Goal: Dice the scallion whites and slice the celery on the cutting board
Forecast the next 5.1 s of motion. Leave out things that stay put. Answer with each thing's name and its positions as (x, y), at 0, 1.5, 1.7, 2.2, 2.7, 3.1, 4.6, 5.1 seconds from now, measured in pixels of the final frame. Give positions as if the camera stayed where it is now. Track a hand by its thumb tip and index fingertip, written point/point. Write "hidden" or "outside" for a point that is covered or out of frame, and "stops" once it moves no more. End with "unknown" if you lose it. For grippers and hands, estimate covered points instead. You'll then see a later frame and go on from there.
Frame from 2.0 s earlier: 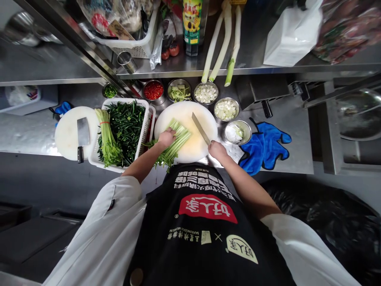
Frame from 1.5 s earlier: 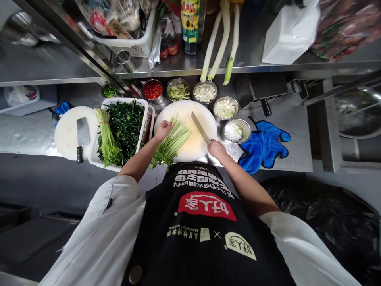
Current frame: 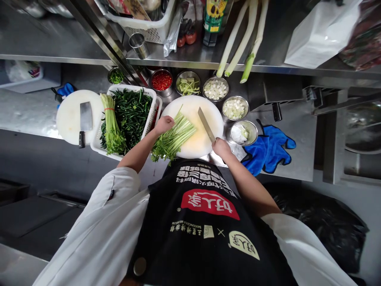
left hand: (173, 124)/(173, 123) (172, 123)/(169, 123) (172, 134)/(173, 131) (170, 132)/(170, 133) (169, 139)/(173, 137) (167, 138)/(170, 138) (164, 128)/(161, 132) (165, 132)/(164, 135)

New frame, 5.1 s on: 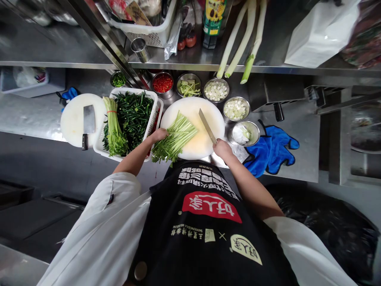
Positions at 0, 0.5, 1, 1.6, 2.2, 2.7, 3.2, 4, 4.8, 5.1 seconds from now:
kitchen cleaver: (207, 127) (207, 127) (207, 126) (219, 132) (210, 147) (212, 151) (211, 150) (206, 134) stops
left hand: (169, 134)/(168, 137) (172, 127)/(171, 129) (174, 117)/(168, 118) (199, 138)/(202, 136) (194, 141)/(198, 141) (194, 133)/(193, 135) unknown
right hand: (215, 145)/(216, 144) (215, 145)/(216, 144) (214, 144)/(215, 144) (224, 151)/(225, 153) (220, 165)/(222, 166) (223, 166)/(224, 169) (220, 166)/(221, 169) (216, 149)/(217, 151) (214, 151)/(214, 152) (214, 150)/(214, 152)

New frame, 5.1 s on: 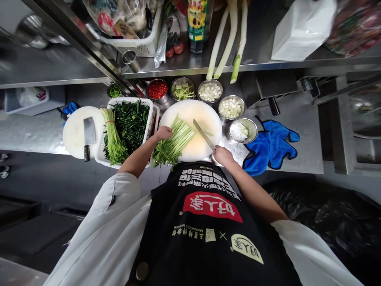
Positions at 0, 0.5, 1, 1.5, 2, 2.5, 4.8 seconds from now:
kitchen cleaver: (204, 135) (204, 134) (204, 135) (204, 135) (204, 135) (206, 136) (211, 152)
left hand: (172, 136)/(170, 137) (168, 130)/(167, 130) (169, 133)/(167, 134) (169, 134)/(171, 132) (172, 133)/(172, 132) (179, 131)/(179, 132) unknown
right hand: (215, 150)/(215, 152) (215, 151)/(215, 152) (215, 151)/(215, 152) (215, 151)/(215, 152) (215, 152)/(215, 152) (216, 151)/(216, 153) (222, 170)/(222, 172)

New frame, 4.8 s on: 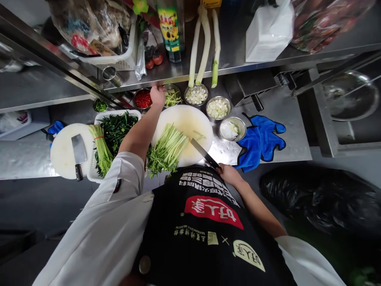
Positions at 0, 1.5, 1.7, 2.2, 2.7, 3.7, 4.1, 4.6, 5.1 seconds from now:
kitchen cleaver: (204, 153) (197, 142) (197, 142) (200, 143) (204, 140) (207, 138) (203, 139) stops
right hand: (217, 169)/(218, 171) (207, 157)/(207, 160) (208, 158)/(208, 161) (209, 159)/(210, 162) (213, 157)/(213, 160) (217, 155)/(218, 158) (213, 154)/(213, 155) stops

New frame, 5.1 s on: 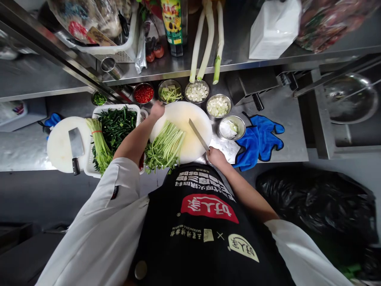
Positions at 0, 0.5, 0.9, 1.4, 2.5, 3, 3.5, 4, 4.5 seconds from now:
kitchen cleaver: (199, 136) (199, 133) (192, 133) (192, 129) (188, 132) stops
right hand: (208, 151)/(208, 152) (209, 148)/(210, 150) (203, 148)/(203, 148) (203, 146)/(202, 146) (200, 148)/(200, 148) stops

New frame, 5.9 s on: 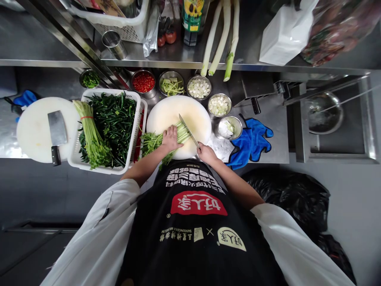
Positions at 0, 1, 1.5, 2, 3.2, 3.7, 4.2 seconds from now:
kitchen cleaver: (189, 131) (185, 134) (181, 130) (174, 121) (182, 133) (179, 130) (185, 133)
right hand: (198, 148)/(197, 144) (197, 151)/(196, 149) (190, 145)/(191, 147) (184, 142)/(185, 143) (195, 151)/(193, 147) (189, 145)/(190, 147) (195, 147)/(195, 149)

